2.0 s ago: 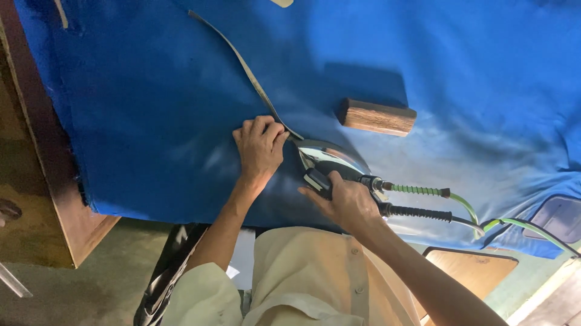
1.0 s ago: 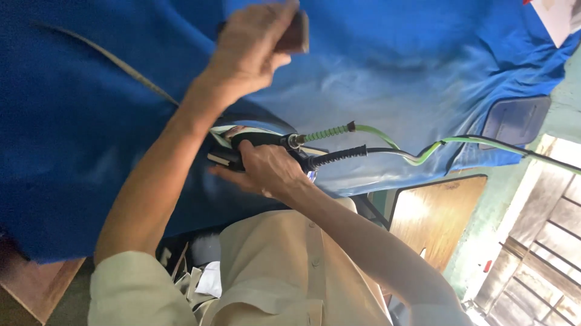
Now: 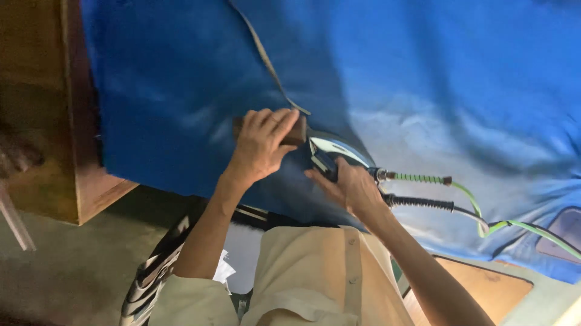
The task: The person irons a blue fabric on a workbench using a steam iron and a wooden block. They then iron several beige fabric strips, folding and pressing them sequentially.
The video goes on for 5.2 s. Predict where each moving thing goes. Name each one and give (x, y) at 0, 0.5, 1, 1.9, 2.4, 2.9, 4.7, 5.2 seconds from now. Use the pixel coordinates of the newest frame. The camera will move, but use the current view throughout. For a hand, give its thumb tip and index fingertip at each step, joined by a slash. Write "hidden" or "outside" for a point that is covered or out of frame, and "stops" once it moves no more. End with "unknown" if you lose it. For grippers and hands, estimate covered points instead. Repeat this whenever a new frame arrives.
steam iron: (343, 163) (396, 200) (367, 176) (401, 204) (405, 203) (420, 213) (527, 245) (552, 255)
wooden block: (270, 129) (313, 144) (296, 126) (332, 156) (328, 153) (328, 152) (374, 180) (401, 76)
left hand: (295, 147)/(300, 112) (325, 160)/(344, 138) (316, 145)/(329, 123) (344, 172)/(363, 157) (343, 171)/(360, 158) (344, 169)/(361, 156) (379, 191)/(405, 193) (288, 80)/(269, 87)
right hand: (309, 175)/(334, 178) (371, 218)/(392, 216) (339, 185)/(360, 188) (375, 221)/(392, 222) (382, 220)/(399, 219) (396, 225)/(412, 232) (567, 247)/(569, 247) (467, 248)/(471, 244)

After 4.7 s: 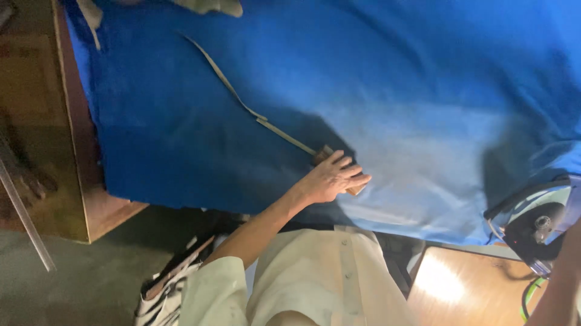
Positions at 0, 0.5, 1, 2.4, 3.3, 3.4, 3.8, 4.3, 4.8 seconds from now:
steam iron: (536, 225) (543, 225) (543, 225) (543, 225) (371, 204) (364, 196) (331, 168) stops
wooden block: (340, 170) (335, 67) stops
narrow beige fabric strip: (304, 148) (304, 148) (304, 148) (304, 148) (304, 148) (304, 148) (304, 148) (255, 144) (225, 142)
narrow beige fabric strip: (222, 78) (222, 78) (270, 180) (297, 143) (292, 138) (289, 136) (280, 131) (277, 122) (278, 126)
left hand: (344, 179)/(367, 177) (244, 91)/(228, 99) (250, 185)/(247, 189) (329, 185)/(336, 169) (327, 183)/(336, 168) (319, 176)/(328, 162) (259, 135)/(262, 118) (238, 71)/(229, 73) (238, 151)/(233, 136)
right hand: (578, 221)/(580, 220) (446, 227)/(450, 222) (270, 197)/(267, 190) (578, 205)/outside (344, 205)/(365, 203) (338, 201)/(359, 199) (303, 179)/(325, 177) (302, 178)/(320, 176) (299, 177)/(318, 176)

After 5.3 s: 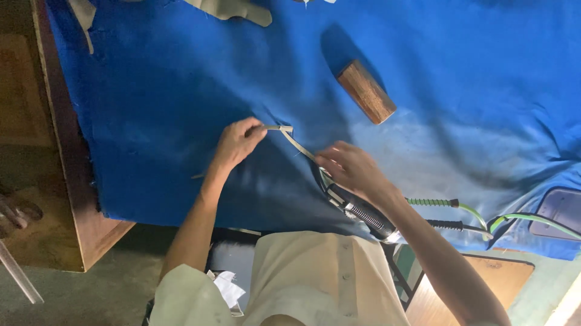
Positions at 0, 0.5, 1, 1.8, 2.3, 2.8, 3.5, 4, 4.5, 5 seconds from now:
steam iron: (358, 199) (358, 199) (358, 199) (341, 178) (342, 178) (342, 176) (328, 163) (314, 153) (316, 157) (320, 157)
narrow beige fabric strip: (259, 129) (240, 168) (213, 160) stops
narrow beige fabric strip: (303, 150) (296, 146) (292, 141) (295, 141) (291, 137) (291, 137) (282, 132) (270, 123) hidden hidden
left hand: (269, 131)/(265, 132) (260, 170)/(270, 172) (304, 169)/(314, 153) (283, 141)/(281, 131) (292, 148)/(291, 149) (263, 145)/(250, 157) (282, 123)/(262, 124) (275, 118)/(258, 127) (331, 83)/(331, 78) (361, 109)/(392, 85)
right hand: (319, 160)/(318, 162) (308, 154)/(309, 155) (335, 207)/(348, 179) (317, 199)/(339, 197) (317, 196)/(339, 196) (316, 195)/(339, 196) (302, 183)/(325, 183) (287, 170)/(310, 172) (278, 167)/(310, 171) (274, 164)/(307, 171)

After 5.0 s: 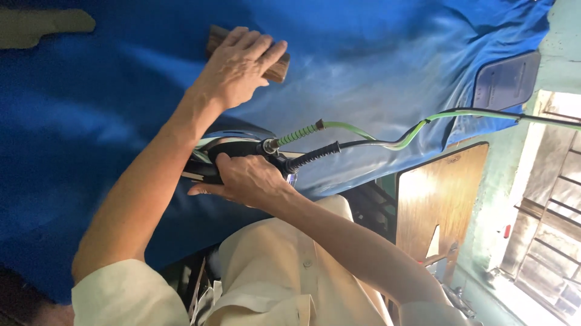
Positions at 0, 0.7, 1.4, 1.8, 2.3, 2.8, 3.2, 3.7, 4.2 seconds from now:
steam iron: (240, 161) (229, 167) (316, 174) (293, 171) (300, 176) (341, 180) (355, 179) (365, 179) (382, 176)
wooden block: (249, 54) (127, 115) (200, 155) (201, 155) (201, 155) (257, 161) (255, 155) (255, 155) (281, 156)
left hand: (266, 81)/(282, 43) (168, 124)/(136, 84) (226, 163)/(229, 140) (228, 163)/(229, 139) (228, 163)/(232, 138) (275, 172)/(286, 149) (276, 166)/(287, 148) (275, 166)/(288, 147) (298, 165)/(311, 147)
right hand: (193, 193)/(236, 179) (197, 191)/(238, 169) (299, 198)/(320, 185) (271, 192)/(295, 185) (273, 193)/(299, 191) (323, 199)/(344, 195) (332, 200)/(351, 195) (336, 195)/(359, 197) (356, 196)/(377, 194)

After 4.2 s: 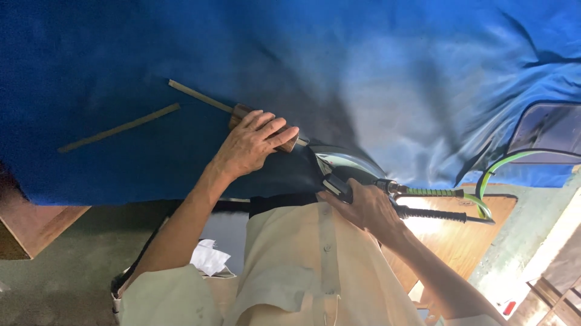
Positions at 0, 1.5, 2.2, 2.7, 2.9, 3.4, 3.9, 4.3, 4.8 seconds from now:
steam iron: (354, 179) (497, 165) stops
wooden block: (264, 129) (186, 1) stops
narrow beige fabric strip: (120, 129) (116, 138) (199, 173) (461, 255) (496, 256) hidden hidden hidden (413, 299)
narrow beige fabric strip: (227, 109) (227, 109) (196, 130) (453, 244) (488, 248) hidden hidden hidden (418, 299)
wide beige fabric band: hidden outside outside outside outside outside outside outside (168, 49)
left hand: (279, 143)/(296, 128) (170, 117)/(156, 98) (203, 164)/(209, 159) (335, 199)/(344, 193) (304, 176)/(305, 164) (254, 193)/(259, 184) (96, 31)/(97, 21) outside (221, 131)/(231, 117)
right hand: (326, 196)/(353, 202) (359, 217)/(364, 215) (247, 149)/(197, 149) (448, 254)/(432, 242) (479, 255)/(473, 248) (401, 280)/(409, 274) unknown

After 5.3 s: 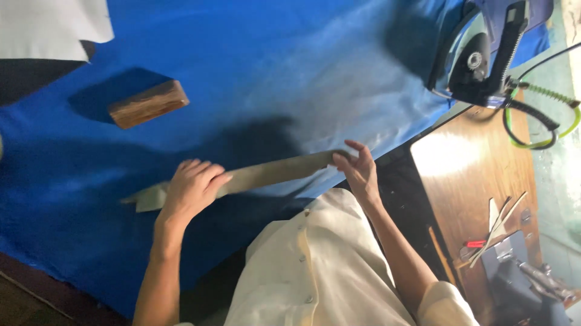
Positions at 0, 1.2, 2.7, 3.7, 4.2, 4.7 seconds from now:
steam iron: (478, 59) (478, 59) (345, 108) (311, 121) (304, 137) (304, 138)
left hand: (230, 179)/(223, 176) (328, 124)/(324, 137) (321, 130)/(315, 122) (290, 174)/(289, 163) (150, 209)/(147, 220) (168, 209)/(163, 224)
right hand: (332, 158)/(345, 141) (508, 36)/(543, 23) (330, 109)/(352, 105) (296, 156)/(306, 133) (293, 175)/(302, 151) (292, 182)/(306, 159)

